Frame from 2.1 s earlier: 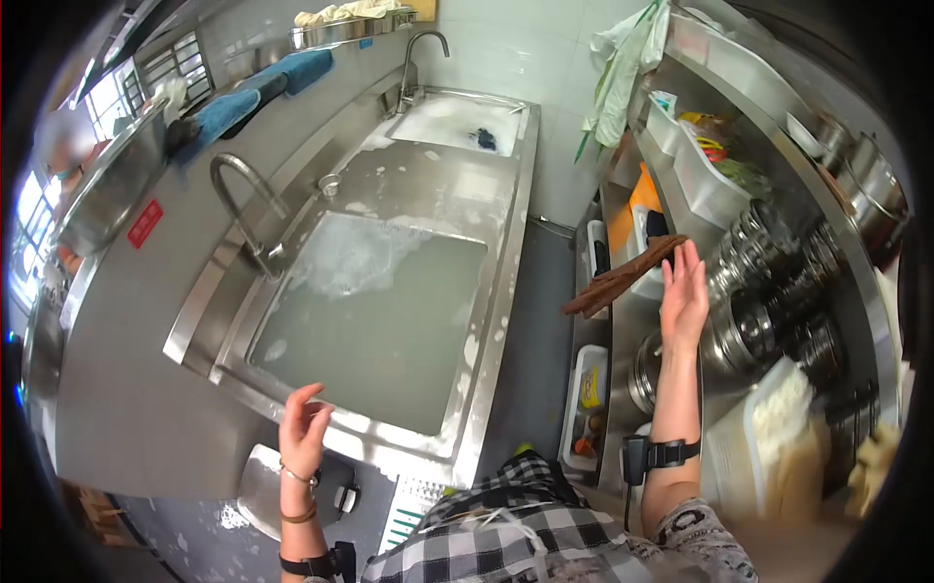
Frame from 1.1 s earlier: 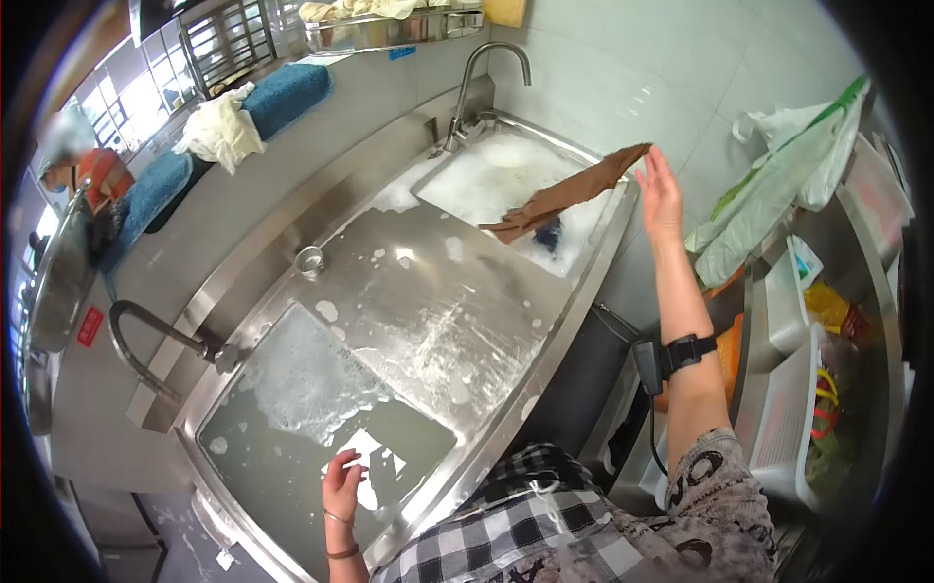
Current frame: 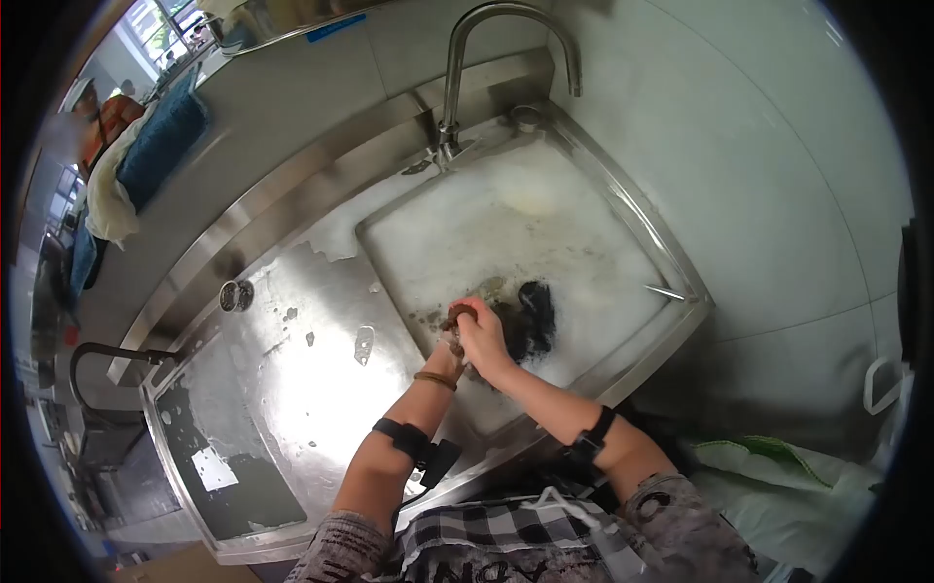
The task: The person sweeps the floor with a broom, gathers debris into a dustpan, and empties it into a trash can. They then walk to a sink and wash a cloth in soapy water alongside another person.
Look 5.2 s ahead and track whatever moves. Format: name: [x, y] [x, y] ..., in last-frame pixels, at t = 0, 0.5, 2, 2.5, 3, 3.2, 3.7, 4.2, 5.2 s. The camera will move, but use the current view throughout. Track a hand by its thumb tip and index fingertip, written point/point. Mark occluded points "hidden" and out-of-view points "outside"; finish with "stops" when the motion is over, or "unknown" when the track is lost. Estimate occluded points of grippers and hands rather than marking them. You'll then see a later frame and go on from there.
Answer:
brown cloth: [461, 321] [468, 337] [458, 329] [473, 343] [459, 333] [466, 314] [473, 334] [484, 318] [416, 349]
left hand: [455, 306]/[471, 298] [454, 326]/[452, 324] [471, 323]/[471, 320] [458, 333]/[450, 329] [459, 310]/[469, 306] [445, 314]/[437, 305] [464, 323]/[483, 330] [438, 311]/[477, 292] [430, 347]/[424, 340]
right hand: [464, 312]/[456, 304] [480, 326]/[469, 310] [461, 313]/[455, 311] [489, 338]/[481, 330] [461, 308]/[457, 305] [480, 288]/[477, 282] [474, 322]/[468, 315] [505, 276]/[461, 282] [458, 376]/[433, 344]

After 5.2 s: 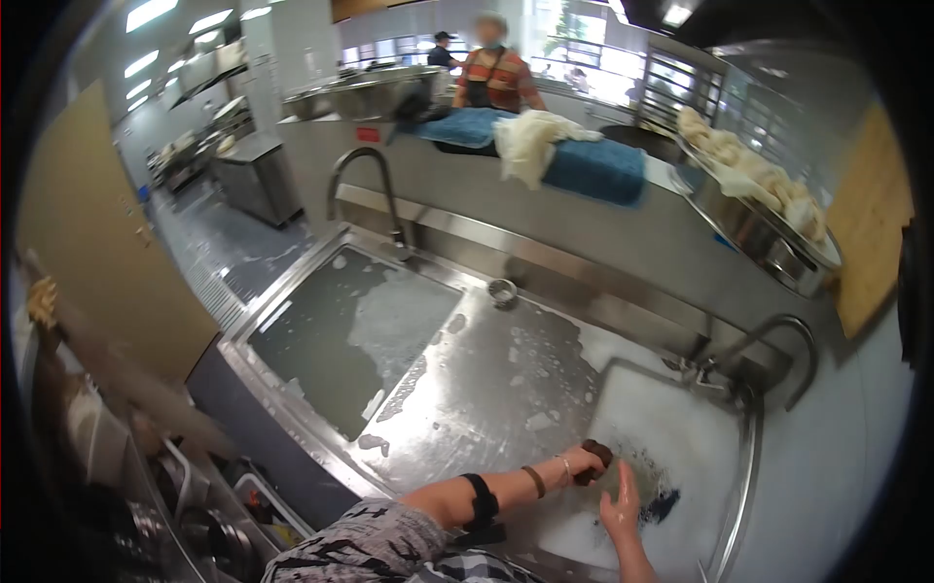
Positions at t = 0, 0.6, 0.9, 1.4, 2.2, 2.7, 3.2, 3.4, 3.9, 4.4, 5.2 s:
brown cloth: [594, 459] [586, 479] [581, 489] [581, 481] [580, 468] [511, 422] [380, 358] [318, 339] [283, 307] [300, 306] [301, 323]
left hand: [604, 466]/[602, 460] [592, 500]/[598, 493] [575, 498]/[578, 484] [551, 500]/[549, 498] [570, 473]/[576, 457] [498, 436]/[503, 406] [326, 332]/[327, 330] [322, 353]/[323, 323] [263, 299]/[271, 294] [258, 294]/[261, 292] [256, 309]/[259, 310]
right hand: [602, 496]/[614, 466] [584, 494]/[591, 464] [574, 498]/[581, 468] [563, 486]/[563, 452] [570, 481]/[578, 461] [522, 429]/[521, 417] [395, 350]/[390, 342] [326, 335]/[319, 327] [310, 280]/[316, 279] [347, 266]/[351, 259] [361, 319]/[357, 316]

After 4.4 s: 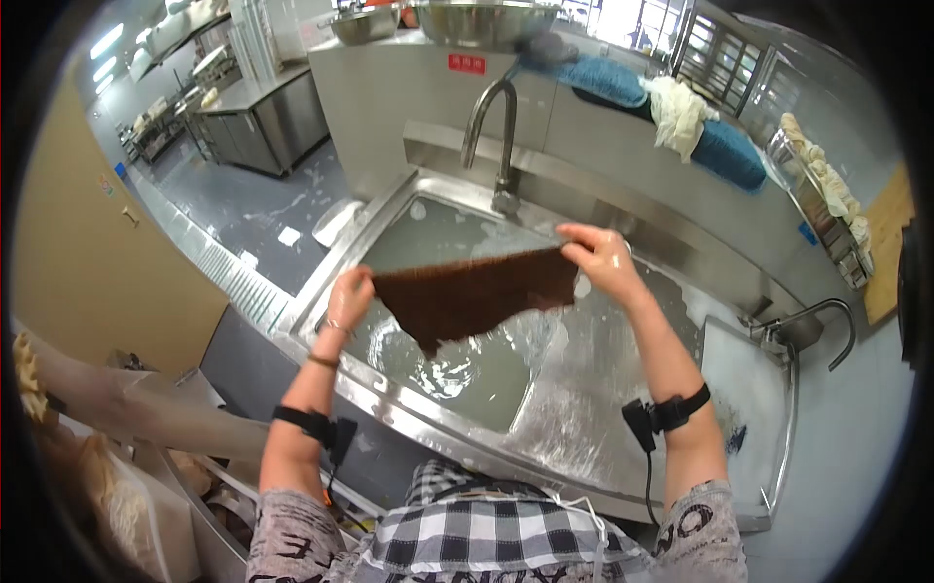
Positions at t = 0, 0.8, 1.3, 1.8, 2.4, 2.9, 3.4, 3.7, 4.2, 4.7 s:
brown cloth: [470, 296] [442, 311] [455, 327] [463, 317] [461, 331] [473, 353] [475, 377] [481, 354] [492, 339] [476, 357]
left hand: [367, 279]/[369, 274] [357, 298]/[361, 298] [392, 352]/[396, 352] [440, 324]/[439, 331] [448, 321]/[440, 320] [453, 355]/[451, 351] [462, 382]/[460, 374] [464, 331]/[478, 350] [475, 324]/[478, 327] [471, 374]/[467, 367]
right hand: [569, 248]/[565, 235] [531, 299]/[525, 295] [520, 356]/[514, 356] [451, 339]/[467, 328] [487, 308]/[498, 312] [499, 346]/[496, 341] [480, 376]/[481, 366] [490, 326]/[484, 329] [509, 312]/[516, 321] [487, 353]/[494, 349]

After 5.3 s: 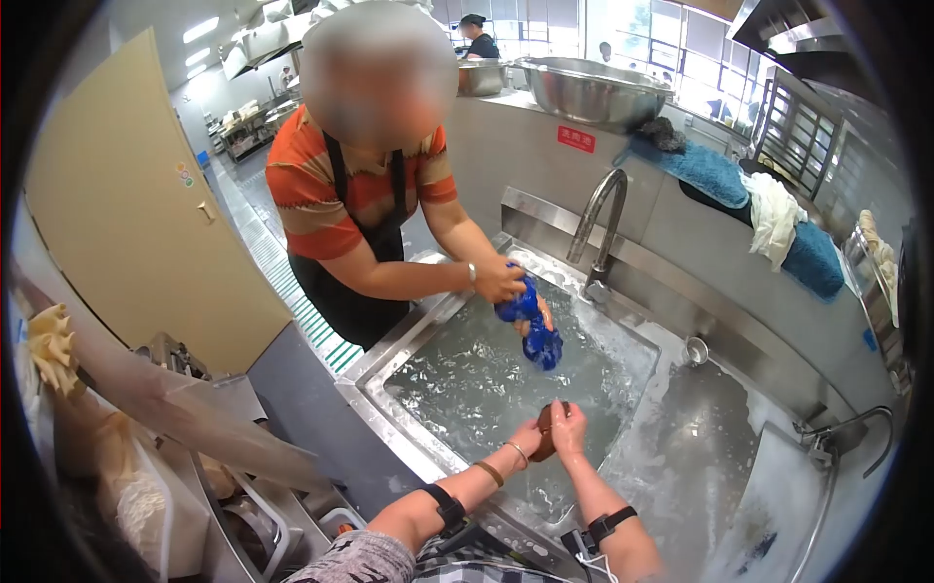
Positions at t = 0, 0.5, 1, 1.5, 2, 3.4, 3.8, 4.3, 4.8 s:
brown cloth: [546, 431] [540, 444] [579, 432] [566, 446] [540, 441] [546, 457] [547, 451] [558, 439] [569, 425]
left hand: [553, 426]/[555, 425] [528, 445]/[524, 444] [565, 413]/[578, 422] [588, 461]/[580, 464] [527, 446]/[516, 436] [549, 456]/[558, 462] [552, 458]/[557, 462] [575, 474]/[564, 469] [566, 440]/[567, 435]
right hand: [556, 403]/[558, 409] [553, 446]/[557, 441] [607, 416]/[599, 409] [567, 438]/[566, 429] [569, 458]/[578, 445] [557, 456]/[546, 445] [551, 465]/[543, 444] [562, 460]/[566, 442] [588, 448]/[587, 416]

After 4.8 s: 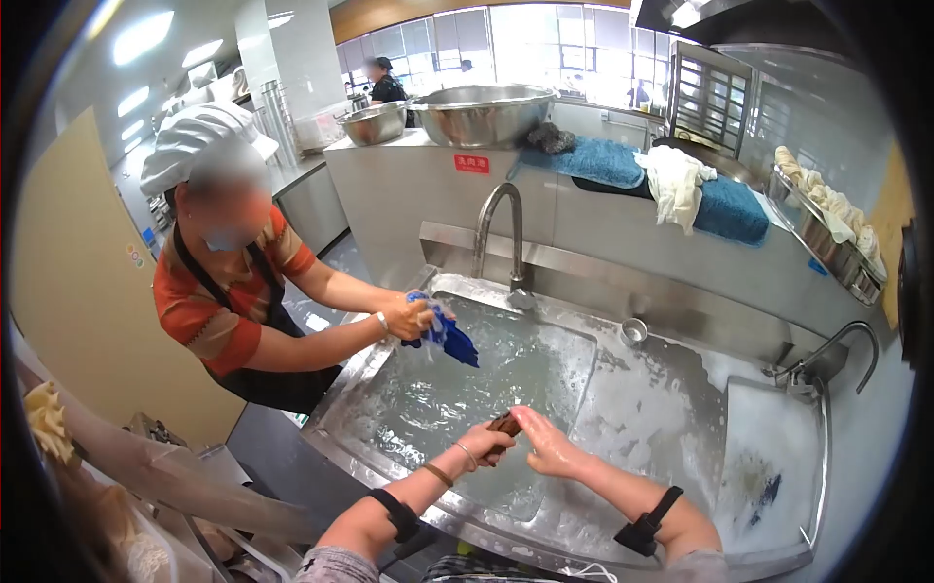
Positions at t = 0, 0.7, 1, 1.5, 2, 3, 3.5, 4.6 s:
brown cloth: [505, 426] [520, 437] [527, 442] [536, 446] [526, 484] [473, 472] [442, 430] [459, 447]
left hand: [509, 441]/[509, 437] [535, 457]/[531, 445] [523, 448]/[515, 433] [537, 462]/[527, 436] [521, 482]/[519, 462] [349, 458]/[343, 450] [399, 425]/[407, 412] [439, 450]/[443, 431]
right hand: [528, 443]/[512, 413] [531, 448]/[531, 446] [533, 444]/[535, 442] [550, 455]/[542, 426] [541, 469]/[531, 461] [569, 444]/[568, 437] [439, 432]/[447, 417] [471, 435]/[476, 434]

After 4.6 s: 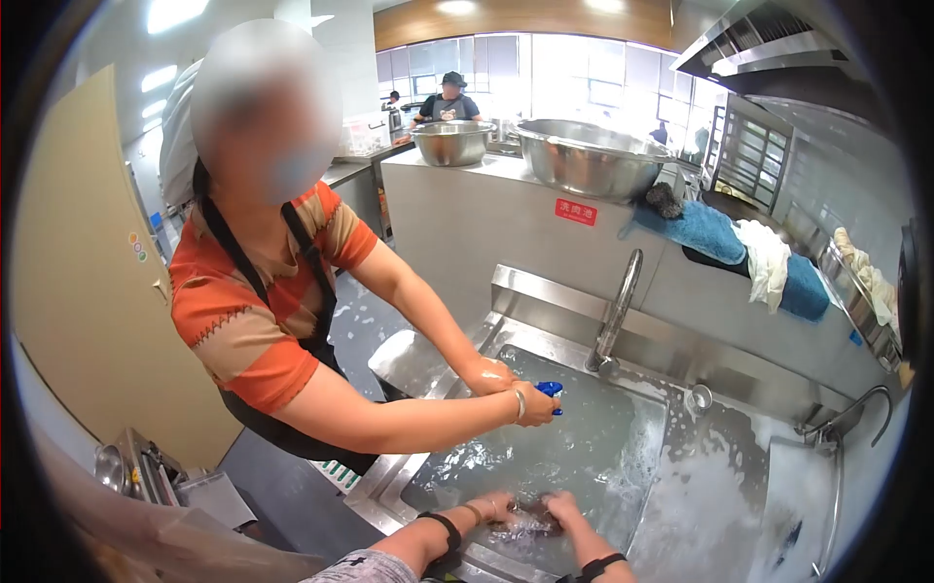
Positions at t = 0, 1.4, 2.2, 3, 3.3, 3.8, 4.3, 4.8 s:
brown cloth: [531, 514] [580, 500] [553, 506] [545, 514] [544, 509] [535, 508] [533, 507] [563, 496]
left hand: [510, 519]/[511, 497] [583, 507]/[583, 497] [556, 488]/[556, 480] [521, 523]/[524, 508] [527, 508]/[526, 500] [506, 485]/[507, 476] [517, 486]/[507, 492] [549, 486]/[566, 489]
right hand: [545, 503]/[549, 501] [535, 507]/[538, 495] [553, 472]/[534, 479] [555, 524]/[559, 496] [559, 524]/[566, 504] [562, 509]/[566, 490] [560, 500]/[556, 493] [591, 483]/[584, 474]

